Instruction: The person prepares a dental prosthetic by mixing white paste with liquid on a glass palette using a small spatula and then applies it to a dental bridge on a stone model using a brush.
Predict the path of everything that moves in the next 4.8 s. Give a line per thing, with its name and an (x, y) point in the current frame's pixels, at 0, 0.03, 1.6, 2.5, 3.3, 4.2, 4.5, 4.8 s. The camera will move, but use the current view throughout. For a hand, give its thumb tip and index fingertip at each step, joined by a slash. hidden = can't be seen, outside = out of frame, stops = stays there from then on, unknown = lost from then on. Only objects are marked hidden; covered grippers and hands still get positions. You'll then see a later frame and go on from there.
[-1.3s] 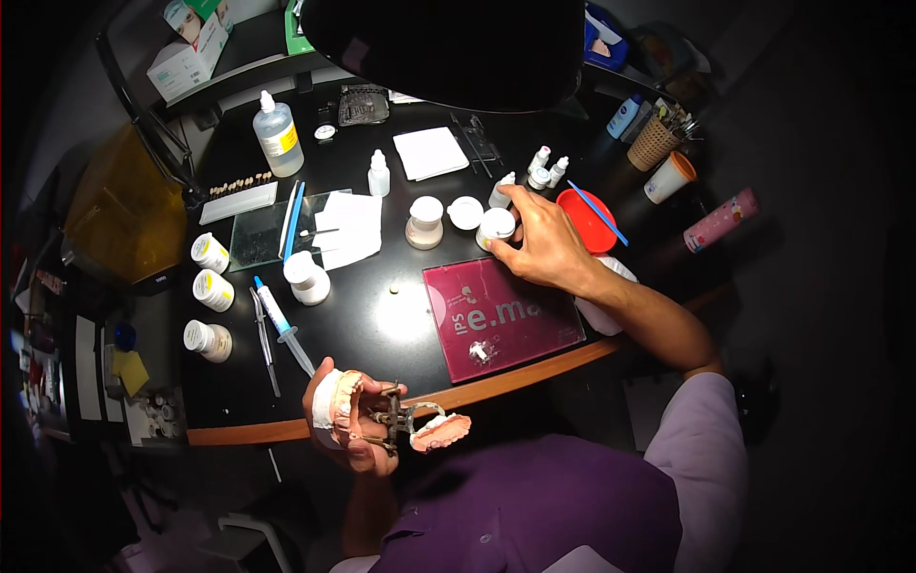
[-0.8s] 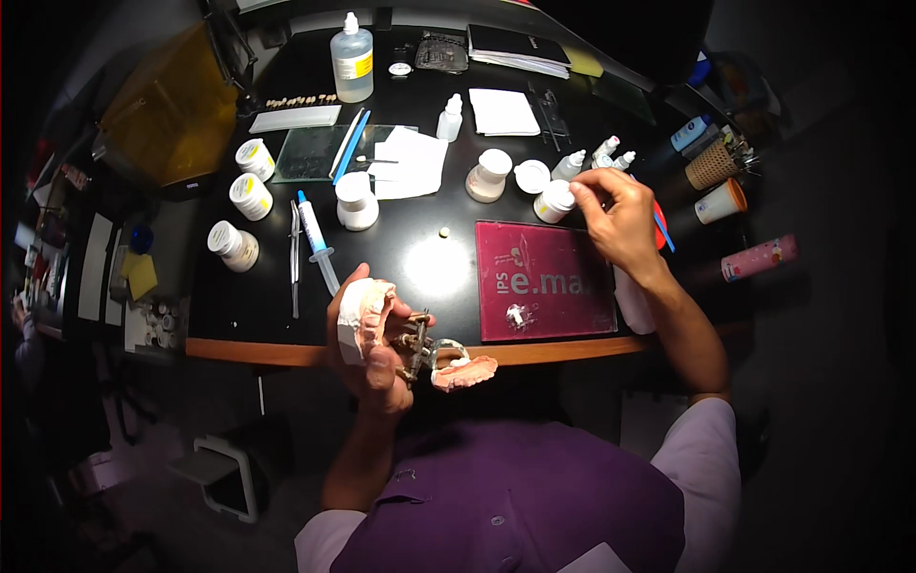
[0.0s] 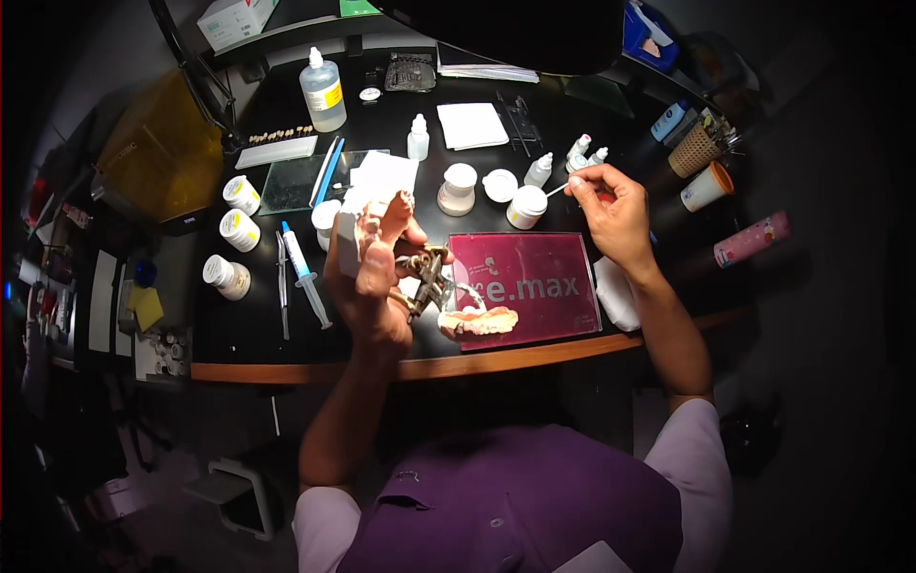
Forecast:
dental stone models on metal articulator: (421, 269) (421, 263) (399, 218) (406, 223) (396, 228) (270, 203) stops
thin white applicator stick: (555, 191) (556, 191) (494, 246) (479, 252) (487, 230) (547, 192) stops
left hand: (375, 238)/(388, 198) (381, 231)/(391, 190) (389, 182)/(383, 146) (404, 198)/(390, 149) (350, 175)/(378, 166) (192, 187)/(230, 150) stops
right hand: (573, 175)/(571, 174) (575, 174)/(572, 174) (521, 219)/(515, 223) (487, 226)/(492, 233) (522, 203)/(517, 209) (554, 181)/(559, 165) (526, 223)/(528, 208) (597, 231)/(598, 219)

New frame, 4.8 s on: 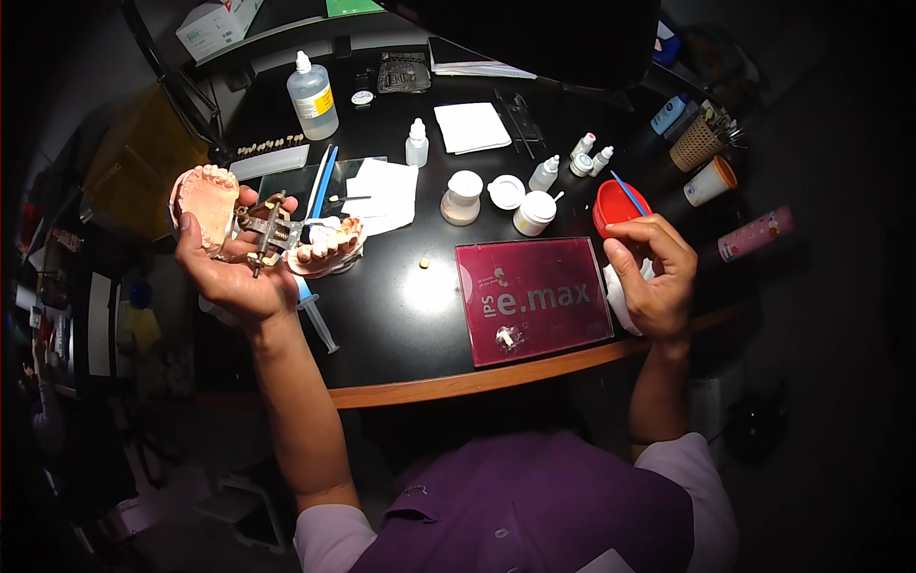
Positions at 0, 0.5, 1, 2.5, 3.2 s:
dental stone models on metal articulator: (266, 228) (260, 230) (266, 230) (213, 268) (254, 271)
white tissue sheet: hidden hidden hidden (734, 61) (757, 49)
left hand: (181, 216)/(220, 174) (185, 215)/(216, 174) (179, 218)/(217, 178) (170, 256)/(172, 224) (191, 252)/(219, 206)
right hand: (609, 239)/(611, 227) (667, 245)/(667, 237) (684, 269)/(686, 259) (742, 71)/(736, 73) (795, 65)/(798, 56)

